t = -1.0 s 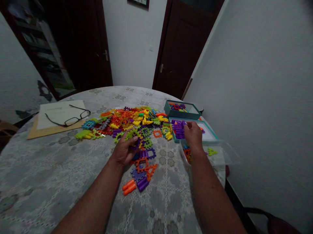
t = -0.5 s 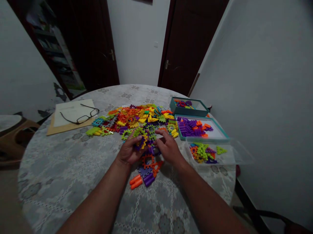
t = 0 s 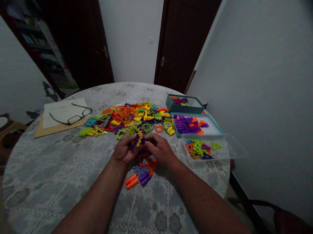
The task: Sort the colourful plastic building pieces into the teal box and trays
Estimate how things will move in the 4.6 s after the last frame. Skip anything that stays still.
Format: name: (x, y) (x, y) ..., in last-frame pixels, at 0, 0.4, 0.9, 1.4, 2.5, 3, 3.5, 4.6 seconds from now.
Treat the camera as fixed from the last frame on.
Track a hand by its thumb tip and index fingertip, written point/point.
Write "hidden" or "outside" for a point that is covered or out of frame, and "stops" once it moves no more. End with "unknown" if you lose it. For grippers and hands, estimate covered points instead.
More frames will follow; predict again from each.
yellow square frame piece: (139, 138) (142, 139) (145, 139) (148, 139) (146, 137) (147, 136) (152, 139) (181, 102)
lime green square frame piece: hidden hidden hidden hidden (139, 132) (140, 132) (142, 135) (145, 135)
purple square frame piece: (139, 143) (140, 139) (143, 139) (148, 138) (177, 101) (176, 101) (176, 101) hidden
left hand: (138, 136)/(136, 125) (142, 134)/(137, 126) (142, 138)/(139, 127) (146, 141)/(143, 129) (142, 138)/(137, 128) (143, 139)/(139, 128) (146, 141)/(144, 131) (146, 136)/(144, 132)
right hand: (146, 143)/(145, 142) (163, 131)/(162, 128) (165, 131)/(162, 130) (152, 138)/(153, 137) (179, 107)/(178, 101) (167, 123)/(164, 121) (155, 144)/(153, 134) (171, 112)/(169, 110)

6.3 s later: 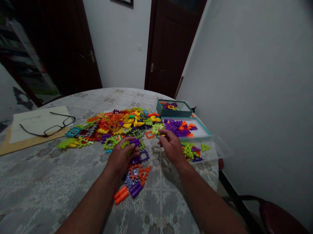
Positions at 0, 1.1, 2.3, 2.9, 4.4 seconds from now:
lime green toothed piece: (125, 144) (123, 145) (127, 148) (136, 148) (134, 147)
left hand: (137, 145)/(134, 139) (134, 143)/(132, 140) (124, 139)/(132, 139) (137, 146)/(139, 139) unknown
right hand: (160, 136)/(158, 131) (170, 112)/(169, 109) (177, 131)/(176, 127) (150, 151)/(147, 143) (144, 155)/(143, 139)

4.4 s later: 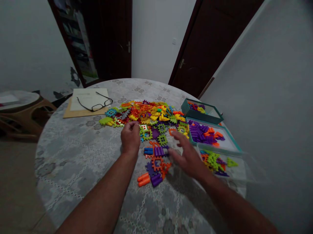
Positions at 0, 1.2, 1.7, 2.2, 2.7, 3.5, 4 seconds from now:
purple tube piece: (156, 180) (156, 149) (161, 152) (164, 153) hidden hidden hidden
purple tube piece: (159, 151) hidden hidden hidden (158, 144) (158, 142) hidden
right hand: (171, 150)/(172, 134) (162, 149)/(168, 137) (169, 138)/(167, 134) (173, 139)/(170, 135) unknown

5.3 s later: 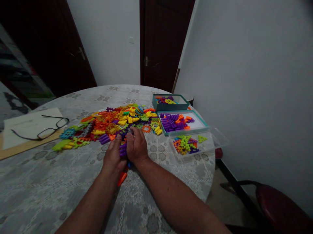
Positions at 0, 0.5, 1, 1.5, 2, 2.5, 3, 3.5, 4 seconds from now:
orange square frame piece: hidden hidden hidden hidden hidden hidden hidden (134, 147) (127, 149)
purple tube piece: (123, 150) (132, 157) (130, 152) (129, 152) (128, 160) (130, 160) (133, 161) stops
small lime green toothed piece: hidden (125, 142) (126, 141) (125, 142) (124, 143) (120, 146) hidden hidden hidden
left hand: (122, 136)/(121, 137) (129, 142)/(123, 134) (129, 142)/(125, 136) (129, 137)/(125, 134) (130, 141)/(123, 135) (119, 138)/(120, 137) (124, 136)/(123, 137) (126, 139)/(125, 138) (122, 137)/(122, 138)
right hand: (129, 134)/(130, 128) (134, 131)/(133, 131) (137, 131)/(133, 135) (136, 132)/(132, 134) (134, 134)/(131, 131) (126, 137)/(122, 135) (122, 140)/(120, 130) (142, 130)/(139, 126) (135, 135)/(131, 133)

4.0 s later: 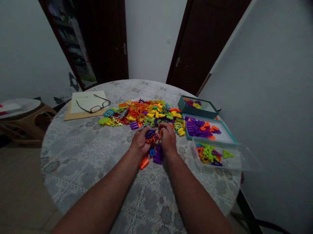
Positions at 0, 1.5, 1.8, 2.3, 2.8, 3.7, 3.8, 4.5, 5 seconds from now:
orange square frame piece: (154, 138) (151, 144) (151, 144) (151, 145) (156, 145) (164, 143) (165, 142) (194, 103) hidden
right hand: (163, 129)/(159, 125) (155, 146)/(156, 135) (156, 146)/(155, 141) (156, 147)/(156, 144) (162, 145)/(162, 145) (169, 144)/(168, 142) (171, 143)/(169, 140) (195, 105)/(194, 103) (167, 132)/(167, 133)

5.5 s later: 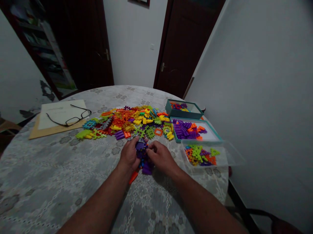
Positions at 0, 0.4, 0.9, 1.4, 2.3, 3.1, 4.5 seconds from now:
blue-violet square piece: (141, 148) (139, 146) (141, 148) (142, 149) (149, 154) (147, 153) (149, 157)
purple square frame piece: (143, 153) (145, 150) (163, 137) (180, 105) stops
left hand: (140, 137)/(143, 137) (137, 136)/(140, 136) (142, 139)/(138, 137) (143, 139)/(138, 137) (155, 143)/(150, 138) (151, 139)/(150, 140) (157, 145)/(153, 140)
right hand: (147, 149)/(148, 151) (149, 147)/(151, 146) (168, 139)/(166, 139) (179, 110)/(177, 106) (156, 142)/(155, 142) (156, 142)/(153, 144) (161, 145)/(159, 138)

